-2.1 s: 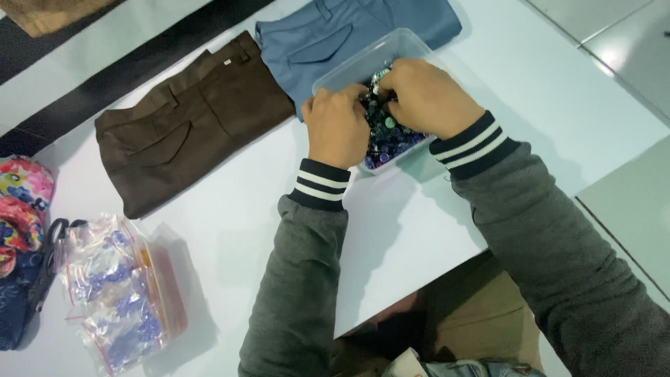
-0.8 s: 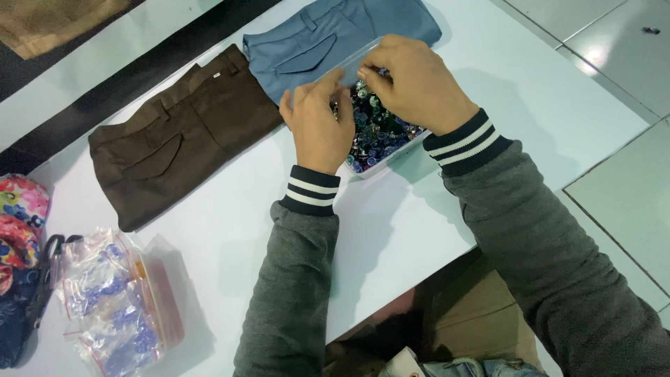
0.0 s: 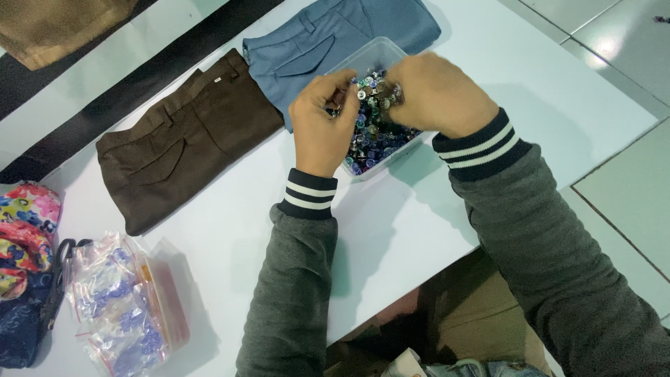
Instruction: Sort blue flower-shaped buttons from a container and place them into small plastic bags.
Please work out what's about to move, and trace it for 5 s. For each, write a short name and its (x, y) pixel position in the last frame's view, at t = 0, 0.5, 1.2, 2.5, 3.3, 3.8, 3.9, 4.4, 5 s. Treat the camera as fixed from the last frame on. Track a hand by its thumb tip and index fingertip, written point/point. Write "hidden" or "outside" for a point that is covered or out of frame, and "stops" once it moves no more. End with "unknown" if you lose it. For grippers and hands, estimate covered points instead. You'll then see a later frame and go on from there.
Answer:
blue flower-shaped button: hidden hidden (342, 73) (247, 181) (246, 178) (242, 179) (241, 179) stops
blue flower-shaped button: hidden (362, 82) (349, 70) (258, 164) (253, 173) stops
left hand: (352, 89)/(359, 78) (356, 92)/(365, 77) (342, 81)/(345, 71) (234, 194)/(236, 190) (234, 193)/(235, 187) (220, 191)/(209, 186) (213, 189)/(209, 194) (301, 139)/(289, 108) (317, 93)/(337, 92)
right hand: (394, 110)/(407, 108) (372, 76)/(361, 80) (348, 74)/(336, 65) (247, 176)/(241, 174) (241, 186)/(240, 182) (240, 194)/(229, 183) (235, 198)/(250, 198) (334, 78)/(330, 51) (352, 81)/(365, 94)

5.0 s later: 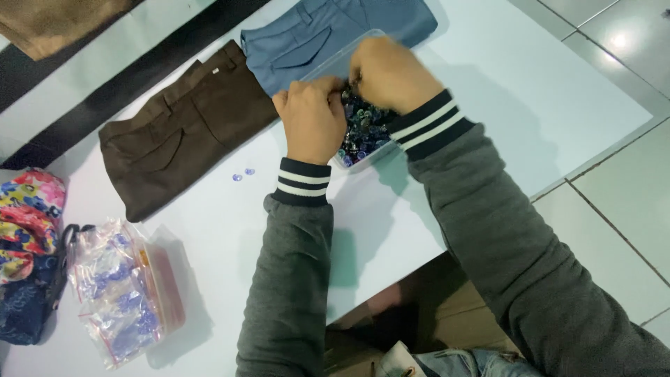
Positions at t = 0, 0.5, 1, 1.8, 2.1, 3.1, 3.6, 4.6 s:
blue flower-shaped button: (249, 171) (249, 171) (249, 171) (249, 171) (249, 171) (249, 171) (260, 185) (250, 196)
blue flower-shaped button: hidden (346, 70) hidden hidden hidden (241, 210) (236, 210) (247, 209)
blue flower-shaped button: hidden hidden hidden (341, 74) (340, 66) (256, 197) (257, 198) (246, 198)
left hand: (325, 95)/(345, 94) (348, 79)/(351, 71) (328, 103)/(344, 99) (336, 86)/(337, 78) (333, 81)/(336, 74) (237, 219)/(234, 213) (237, 217)/(231, 208) (230, 213)/(229, 201)
right hand: (361, 81)/(374, 96) (350, 65)/(346, 62) (361, 86)/(367, 95) (342, 76)/(337, 74) (341, 68)/(340, 74) (247, 208)/(245, 208) (246, 205)/(239, 200) (248, 209)/(240, 200)

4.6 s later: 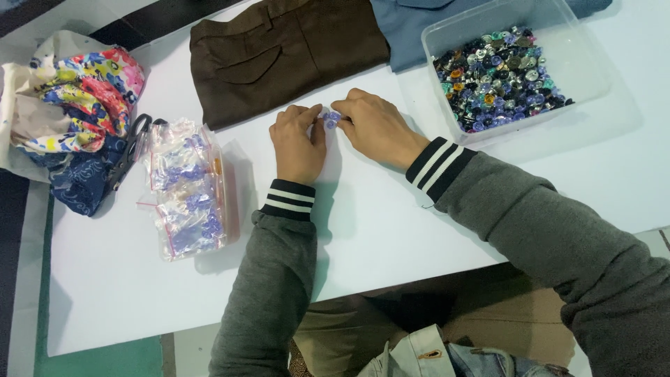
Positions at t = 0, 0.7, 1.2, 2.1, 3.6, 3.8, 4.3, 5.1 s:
left hand: (318, 124)/(320, 111) (372, 116)/(372, 99) (475, 50)/(490, 42) (451, 66)/(462, 75) (504, 28)/(519, 28) (496, 37)/(485, 58) (495, 45)/(485, 62) (516, 24)/(508, 38)
right hand: (343, 121)/(335, 111) (412, 42)/(412, 34) (504, 57)/(525, 55) (502, 105)/(530, 87) (527, 13)/(567, 28) (535, 44)/(574, 51) (534, 26)/(517, 49) outside

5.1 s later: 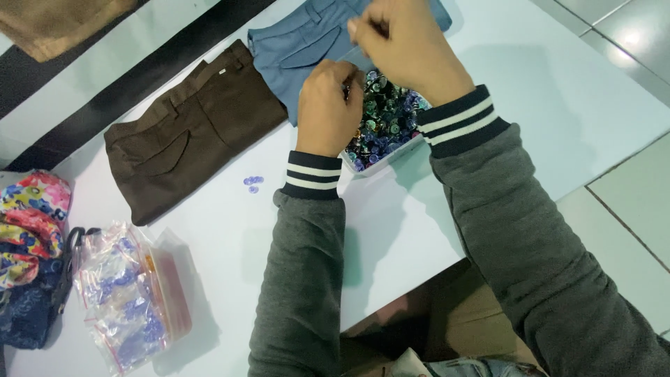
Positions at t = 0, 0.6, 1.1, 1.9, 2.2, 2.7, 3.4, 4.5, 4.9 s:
blue flower-shaped button: hidden hidden (340, 44) (234, 200) (254, 206) (256, 207) (261, 210) stops
blue flower-shaped button: hidden (349, 46) (345, 40) (255, 192) (262, 203) (263, 203) stops
left hand: (357, 72)/(358, 83) (352, 51)/(351, 34) (340, 49)/(342, 34) (233, 204)/(227, 198) (254, 213)/(249, 207) (255, 214)/(250, 206) (243, 209)/(245, 205) (222, 206)/(222, 227) (259, 201)/(256, 233)
right hand: (352, 21)/(374, 50) (350, 42)/(354, 43) (343, 40)/(341, 34) (250, 201)/(240, 196) (260, 211)/(254, 210) (261, 210)/(257, 206) (254, 194)/(249, 193) (230, 202)/(267, 207) (287, 95)/(324, 119)

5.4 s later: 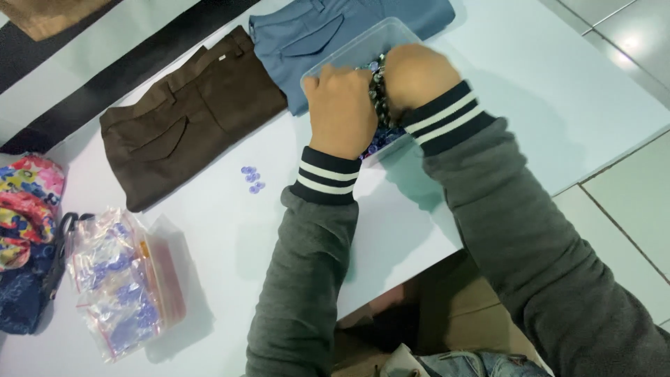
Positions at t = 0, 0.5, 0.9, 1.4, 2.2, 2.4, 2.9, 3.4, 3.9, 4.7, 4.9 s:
blue flower-shaped button: hidden hidden hidden hidden hidden hidden hidden hidden hidden (241, 189) (246, 210)
blue flower-shaped button: hidden hidden hidden hidden hidden hidden hidden hidden (342, 47) (246, 171) (260, 195)
left hand: (340, 107)/(361, 108) (358, 96)/(369, 90) (348, 93)/(357, 96) (356, 89)/(360, 91) (351, 84)/(363, 89) (353, 80)/(362, 86) (346, 86)/(358, 91) (362, 80)/(369, 66) (333, 61)/(330, 47) (243, 193)/(231, 186) (243, 214)/(238, 209)
right hand: (403, 108)/(409, 103) (377, 71)/(389, 92) (398, 79)/(396, 91) (381, 52)/(381, 68) (397, 80)/(394, 80) (386, 59)/(402, 69) (405, 75)/(401, 87) (375, 48)/(390, 75) (346, 44)/(359, 49) (239, 184)/(222, 167) (256, 201)/(248, 199)

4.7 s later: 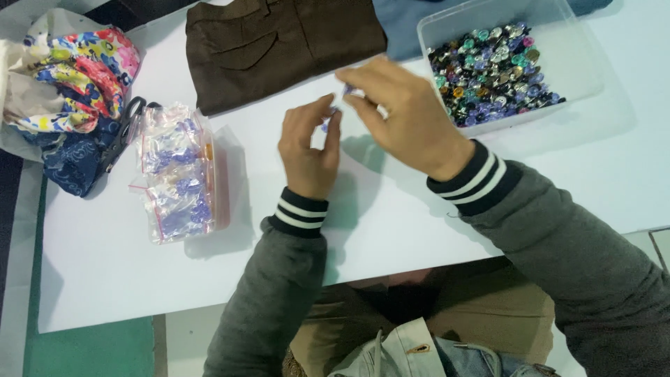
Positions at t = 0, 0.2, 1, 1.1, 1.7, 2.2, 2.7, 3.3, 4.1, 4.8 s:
blue flower-shaped button: (333, 109) (319, 136) (327, 135) (326, 131) (334, 155) stops
blue flower-shaped button: (347, 90) (339, 125) (333, 132) (335, 130) (345, 146) (345, 146) (345, 146) (345, 146) (345, 146) hidden
small clear plastic bag: hidden hidden hidden hidden hidden hidden hidden hidden (79, 250) (310, 81)
left hand: (336, 113)/(331, 99) (318, 138)/(317, 131) (328, 140)/(325, 136) (324, 140)/(322, 130) (320, 138)/(320, 115) (322, 144)/(324, 123) (309, 194)/(305, 165) (187, 233)/(172, 227) (85, 245)/(77, 248) (321, 102)/(320, 100)
right hand: (347, 97)/(337, 73) (342, 127)/(333, 123) (337, 135)/(331, 128) (340, 134)/(332, 124) (346, 127)/(336, 111) (352, 137)/(339, 113) (368, 135)/(363, 106) (368, 146)/(364, 119) (362, 155)/(358, 126) (316, 101)/(319, 89)

